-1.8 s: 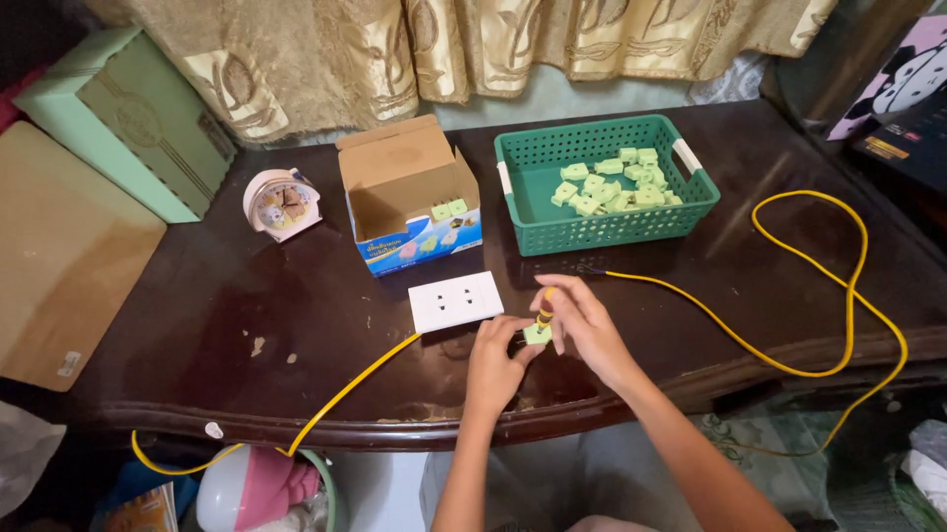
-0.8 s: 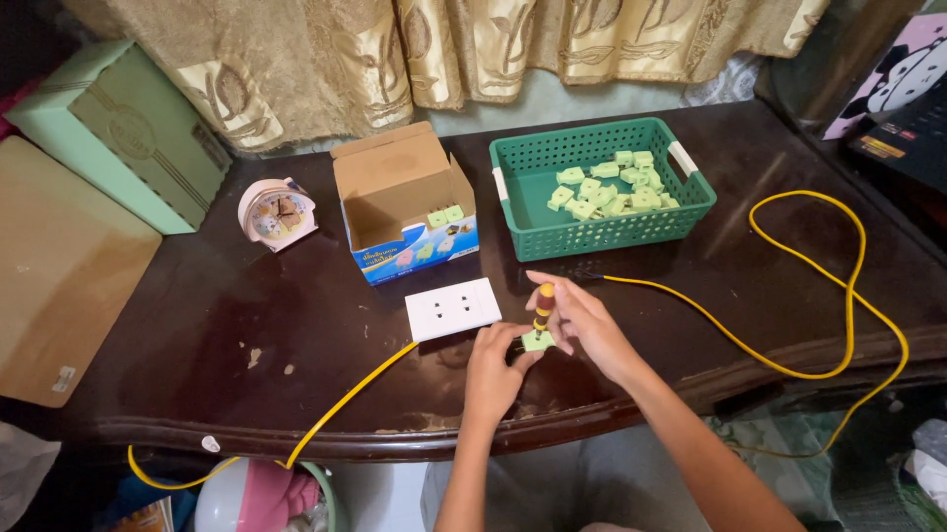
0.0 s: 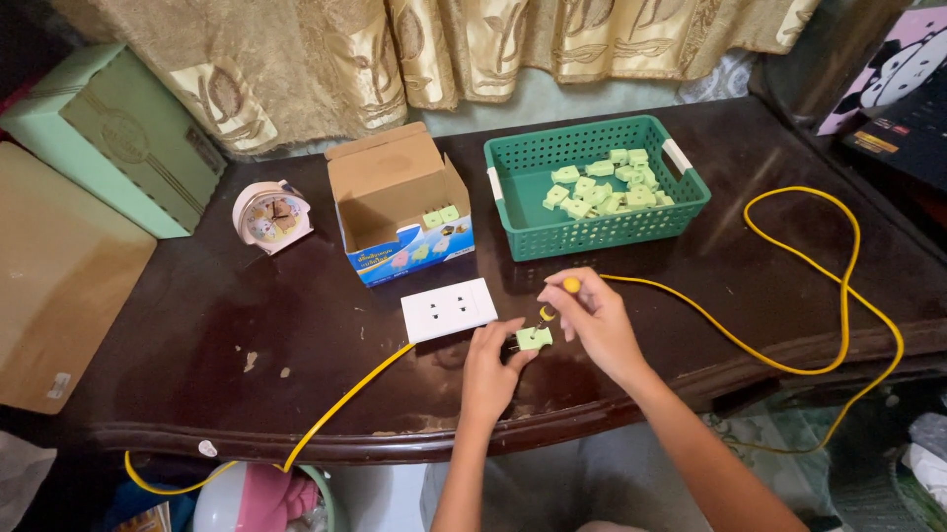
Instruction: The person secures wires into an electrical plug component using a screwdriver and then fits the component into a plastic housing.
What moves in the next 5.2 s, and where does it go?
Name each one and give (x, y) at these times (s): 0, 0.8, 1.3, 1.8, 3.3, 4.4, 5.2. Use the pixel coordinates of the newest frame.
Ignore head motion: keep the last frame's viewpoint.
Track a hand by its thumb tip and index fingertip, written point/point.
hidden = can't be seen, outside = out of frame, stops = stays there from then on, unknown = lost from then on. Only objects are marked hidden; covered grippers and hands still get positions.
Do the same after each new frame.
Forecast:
yellow and brown screwdriver: (556, 301) (565, 311) (564, 310) (562, 310) (572, 302) (538, 338) (540, 339)
light green plug cover half: (534, 337) (534, 354) (531, 343) (536, 375) (526, 368) stops
brass plug prong: (512, 338) (510, 353) hidden hidden hidden (492, 320) (501, 325)
left hand: (536, 354)/(524, 321) (533, 369)/(520, 329) (526, 354)/(524, 341) (532, 362)/(518, 348) (501, 338)/(492, 343) (484, 331)/(484, 320) (501, 335)/(499, 322)
right hand: (552, 293)/(550, 283) (579, 295)/(571, 293) (581, 303)/(573, 291) (578, 305)/(571, 291) (565, 326)/(576, 297) (527, 346)/(525, 329) (528, 345)/(530, 331)

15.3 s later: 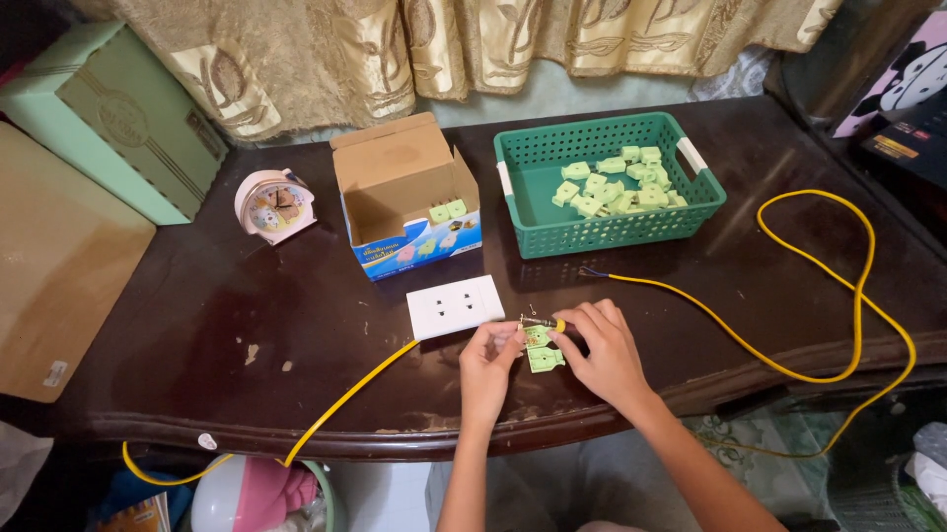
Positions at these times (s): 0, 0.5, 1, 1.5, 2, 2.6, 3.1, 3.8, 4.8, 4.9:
brass plug prong: (521, 321) (521, 321) (523, 322) (520, 321) (520, 321) (519, 323) (501, 328) hidden hidden hidden
brass plug prong: hidden hidden hidden hidden hidden hidden (516, 344) (518, 343) (505, 313) (508, 315)
left hand: (522, 335)/(520, 326) (523, 335)/(519, 326) (525, 335)/(522, 325) (522, 335)/(520, 327) (522, 335)/(520, 327) (522, 336)/(518, 327) (494, 341)/(498, 333) (519, 344)/(512, 349) (503, 324)/(506, 324) (503, 324)/(503, 319)

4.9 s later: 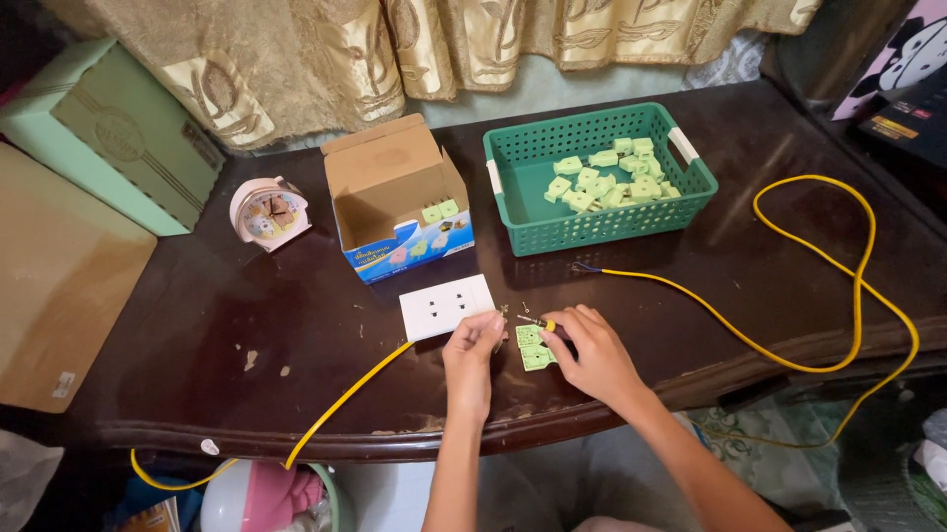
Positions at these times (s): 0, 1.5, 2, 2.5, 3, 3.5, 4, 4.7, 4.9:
left hand: (498, 321)/(498, 316) (518, 329)/(516, 323) (517, 328)/(514, 324) (518, 329)/(515, 322) (518, 332)/(515, 323) stops
right hand: (543, 333)/(545, 323) (548, 336)/(565, 340) (542, 333)/(549, 323) (541, 334)/(550, 319) (545, 336)/(548, 323) (542, 335)/(545, 324) (548, 334)/(550, 322) stops

